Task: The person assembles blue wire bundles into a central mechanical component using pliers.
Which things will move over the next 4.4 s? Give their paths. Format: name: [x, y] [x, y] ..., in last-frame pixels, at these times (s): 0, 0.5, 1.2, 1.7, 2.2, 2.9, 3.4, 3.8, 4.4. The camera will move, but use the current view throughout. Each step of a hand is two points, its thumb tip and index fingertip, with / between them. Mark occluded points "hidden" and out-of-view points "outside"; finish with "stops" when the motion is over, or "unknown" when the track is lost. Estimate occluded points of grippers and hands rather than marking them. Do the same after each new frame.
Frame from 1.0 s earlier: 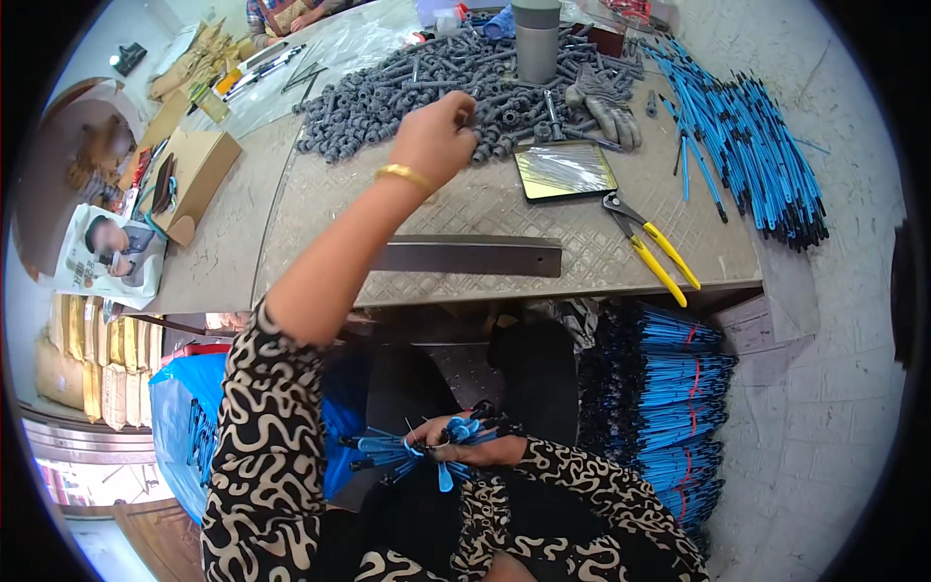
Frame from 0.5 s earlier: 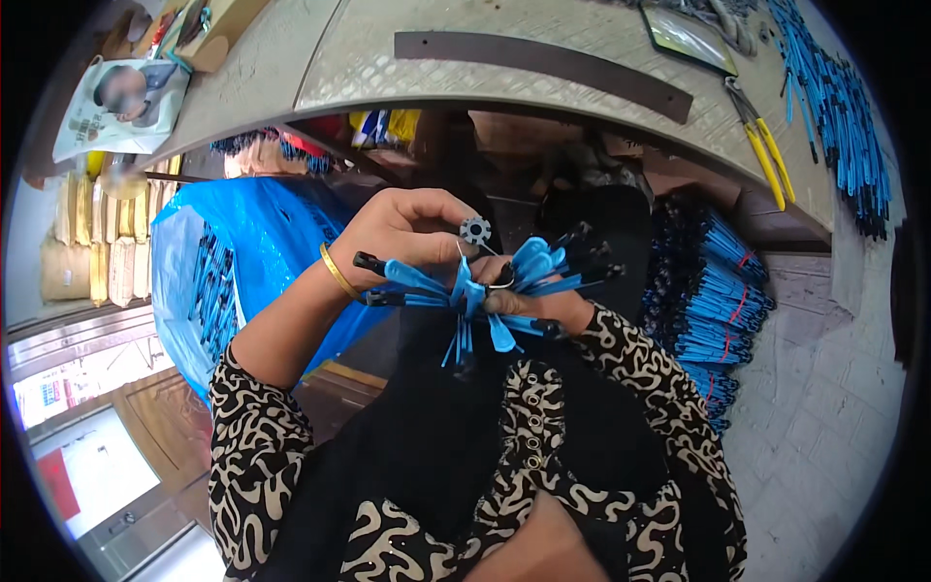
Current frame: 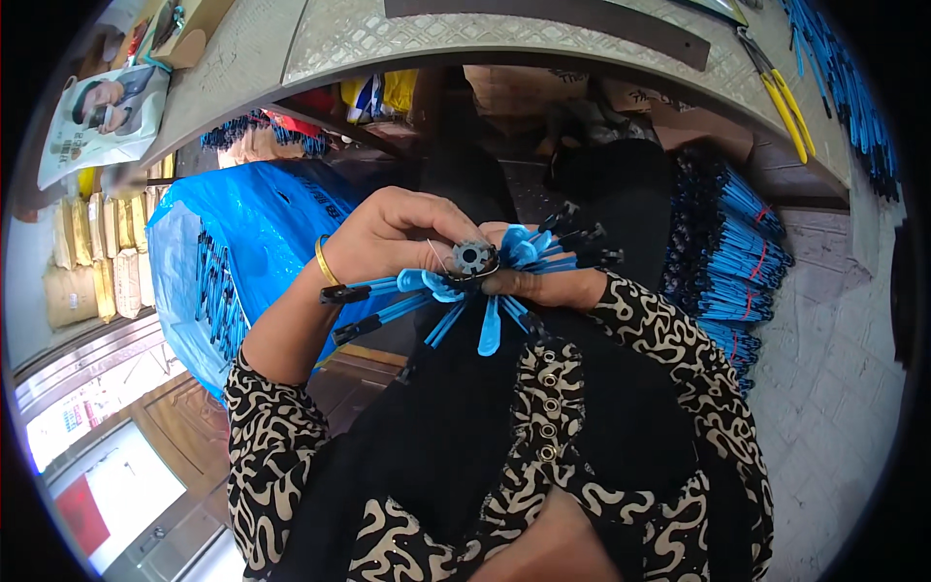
bundle of blue umbrella ribs with black tips: [477, 282] [484, 273] [496, 272] [487, 293] [484, 304] [431, 136] [469, 147] [478, 159] [464, 181]
gray notched plastic hub: [470, 258] [470, 248] [477, 257] [482, 280] [491, 302] [434, 148] [470, 150] [465, 160] [451, 180]
left hand: [454, 269]/[471, 249] [441, 277]/[469, 229] [475, 284]/[473, 244] [465, 309]/[476, 257] [472, 313]/[483, 213] [455, 172]/[406, 122] [470, 166]/[466, 130] [477, 180]/[473, 147] [476, 194]/[468, 177]
right hand: [476, 288]/[477, 272] [480, 279]/[482, 261] [507, 259]/[488, 252] [492, 285]/[475, 274] [487, 310]/[471, 288] [441, 181]/[452, 156] [451, 215]/[463, 159] [455, 261]/[463, 190] [521, 217]/[496, 162]

